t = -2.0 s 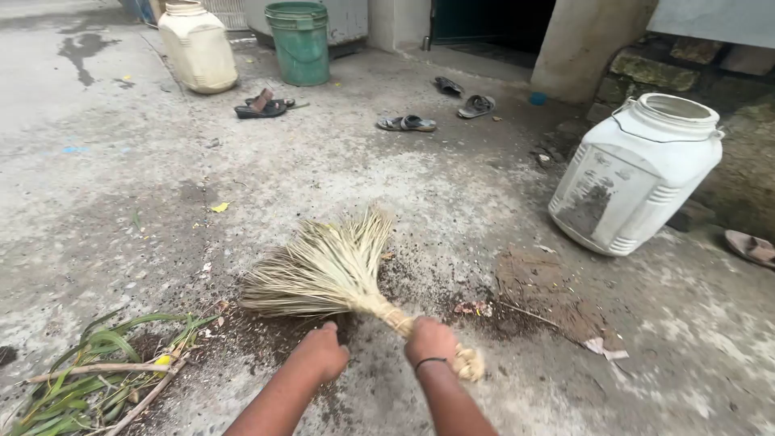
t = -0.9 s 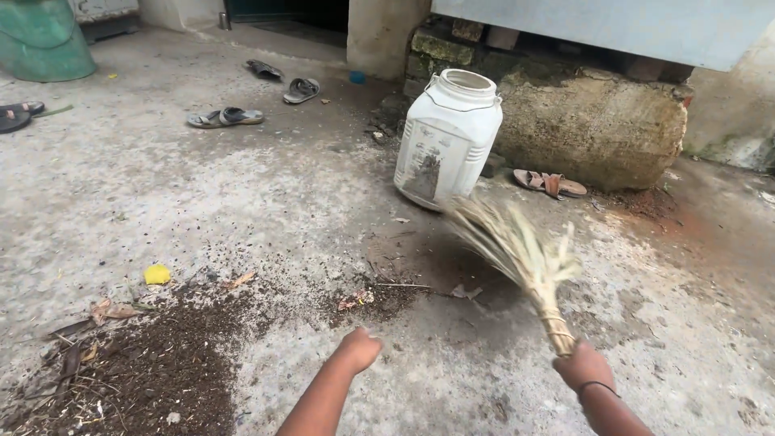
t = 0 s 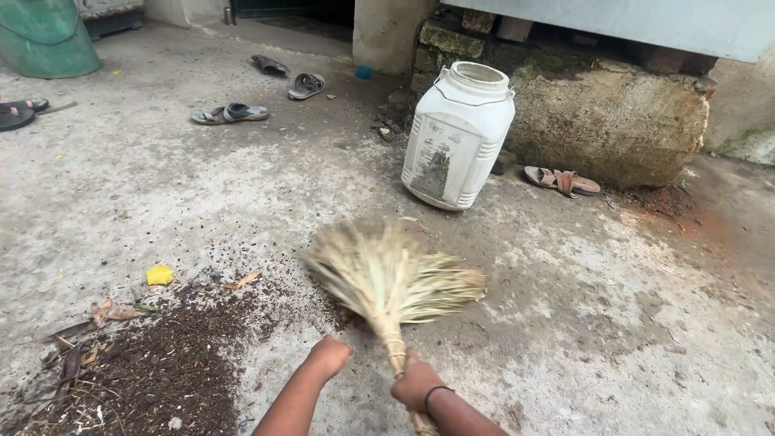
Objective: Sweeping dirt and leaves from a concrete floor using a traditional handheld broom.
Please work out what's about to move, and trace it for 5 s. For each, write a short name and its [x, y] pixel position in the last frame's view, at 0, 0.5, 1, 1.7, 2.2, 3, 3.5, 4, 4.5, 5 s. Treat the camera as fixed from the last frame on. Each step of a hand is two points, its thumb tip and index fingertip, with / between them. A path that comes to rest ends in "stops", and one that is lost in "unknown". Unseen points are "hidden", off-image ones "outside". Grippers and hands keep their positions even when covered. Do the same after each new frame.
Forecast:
straw hand broom: [385, 309] [469, 268] [452, 298] [416, 272] [505, 329] [404, 293] [539, 325] [438, 303] [467, 264] [462, 317]
brown ragged cardboard piece: [422, 264] [422, 264] [422, 264] [422, 264] [422, 264] [422, 264] [422, 264] [422, 264] [422, 264] [405, 266]
left hand: [351, 349]/[337, 346] [356, 343]/[343, 336] [354, 342]/[342, 331] [361, 328]/[355, 324] [372, 331]/[362, 325] [365, 331]/[355, 322] [358, 330]/[350, 323] [357, 329]/[348, 323] [362, 324]/[351, 311] [352, 324]/[342, 322]
right hand: [403, 384]/[416, 353] [490, 357]/[500, 340] [453, 367]/[466, 354] [477, 369]/[490, 345] [499, 385]/[515, 372] [434, 381]/[438, 362] [530, 378]/[537, 377] [451, 372]/[466, 353] [494, 355]/[504, 328] [467, 379]/[482, 361]

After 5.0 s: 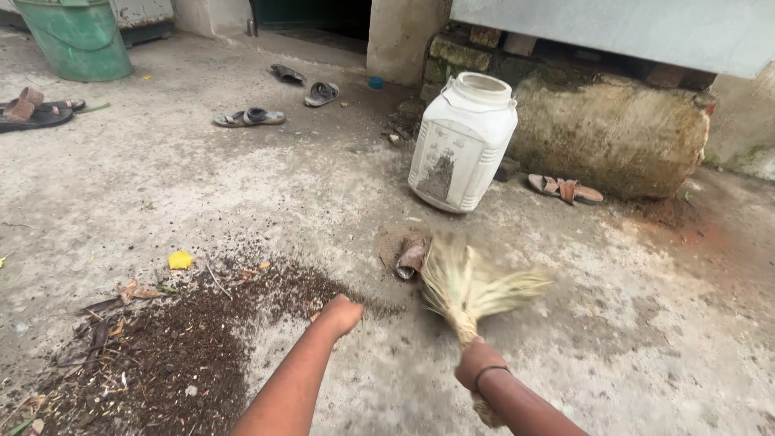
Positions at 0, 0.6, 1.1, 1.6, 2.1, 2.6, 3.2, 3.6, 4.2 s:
straw hand broom: [463, 309] [407, 288] [385, 274] [473, 300] [372, 295] [538, 274] [389, 273] [399, 242] hidden
brown ragged cardboard piece: [409, 257] [380, 229] [349, 212] [347, 233] [299, 232] [294, 223] stops
left hand: [358, 309]/[348, 308] [351, 307]/[345, 300] [357, 306]/[351, 297] [351, 308]/[341, 303] [350, 308]/[344, 300] [349, 304]/[337, 295] [344, 323]/[333, 316] [350, 314]/[340, 303] [302, 337]/[298, 333]
right hand: [464, 367]/[480, 351] [432, 368]/[450, 334] [438, 360]/[445, 334] [475, 358]/[486, 351] [425, 372]/[426, 350] [534, 340]/[552, 331] [408, 340]/[420, 314] [446, 340]/[459, 309] unknown

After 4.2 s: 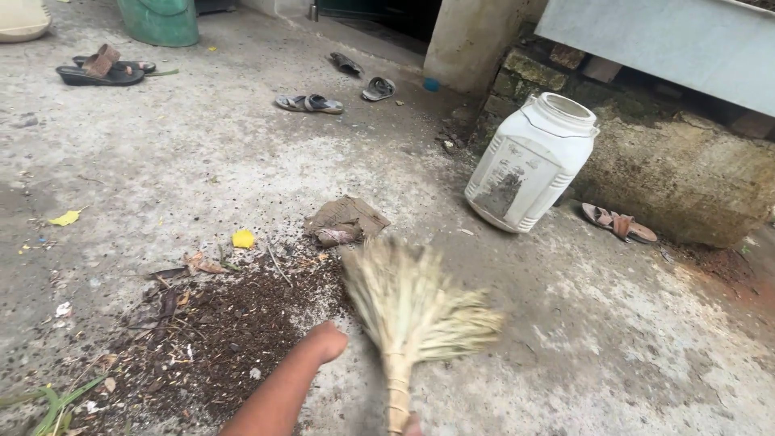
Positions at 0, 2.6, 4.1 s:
straw hand broom: hidden [503, 316] [378, 311]
left hand: [338, 339]/[332, 333] [337, 282]/[307, 285] [361, 301]/[340, 294]

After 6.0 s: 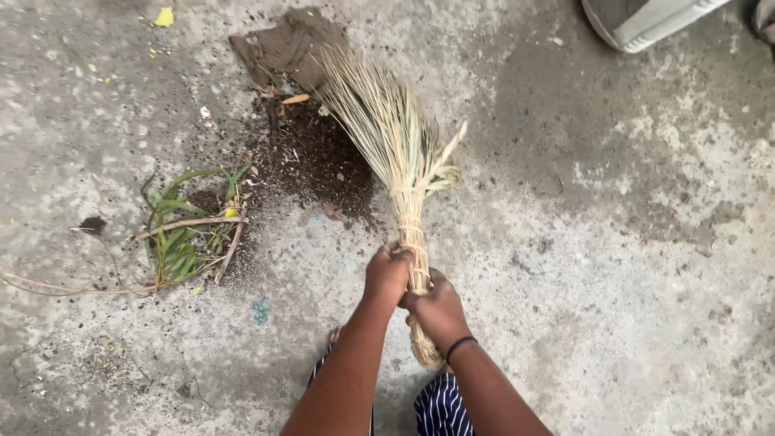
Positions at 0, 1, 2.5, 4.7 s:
straw hand broom: [402, 182] [300, 285] outside hidden
left hand: [410, 250]/[403, 243] [360, 323]/[365, 323] outside [250, 424]/[266, 410]
right hand: [403, 298]/[412, 283] [386, 377]/[384, 358] outside unknown

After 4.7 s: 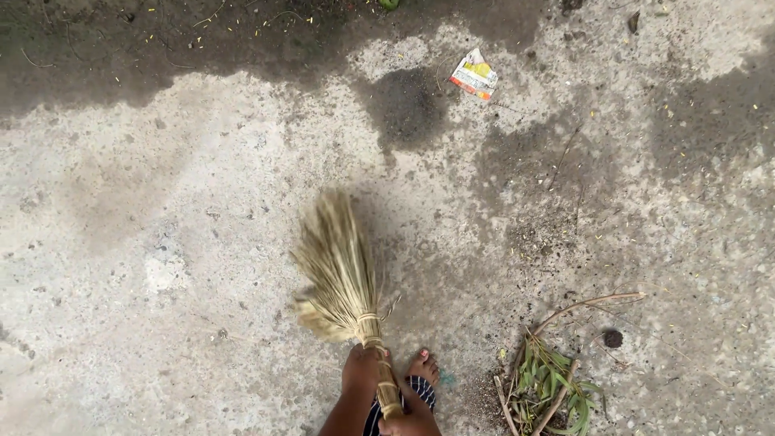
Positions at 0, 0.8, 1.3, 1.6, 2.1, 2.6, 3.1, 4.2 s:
straw hand broom: hidden [386, 285] [558, 273] [491, 223] [516, 195] [493, 142] [493, 134] [389, 32]
white, yellow and orange wrapper: [475, 75] [475, 75] [475, 75] [475, 75] [475, 75] [475, 75] [470, 66] [579, 61]
left hand: [371, 346]/[367, 345] [387, 345]/[375, 341] [428, 337]/[417, 333] [455, 289]/[437, 284] [453, 244]/[432, 245] [425, 201]/[408, 204] [413, 204]/[398, 214] [408, 111]/[421, 127]

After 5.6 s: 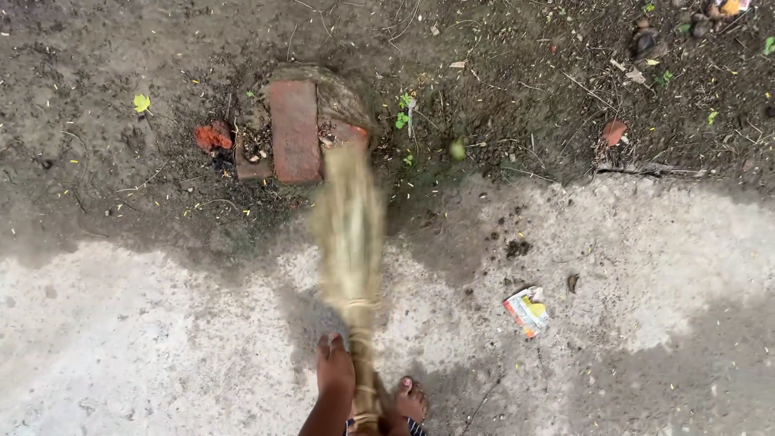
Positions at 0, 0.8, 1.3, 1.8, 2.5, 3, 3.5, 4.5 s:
straw hand broom: [354, 272] [351, 281] [386, 264] [458, 259] [403, 298] [444, 292] [492, 310] [555, 332]
folded green leaf: [457, 150] [481, 147] stops
left hand: [333, 334]/[321, 333] [355, 319]/[339, 319] [358, 327]/[345, 323] [346, 332]/[331, 328] [353, 343]/[340, 334] [359, 350]/[346, 344] [364, 354]/[349, 349] [381, 341]/[362, 334]
right hand: [388, 348]/[410, 311] [381, 379]/[398, 339] [400, 392]/[421, 357] [435, 348]/[459, 314] [398, 390]/[419, 355] outside/[439, 390] [472, 394]/[502, 370] [491, 415]/[525, 396]

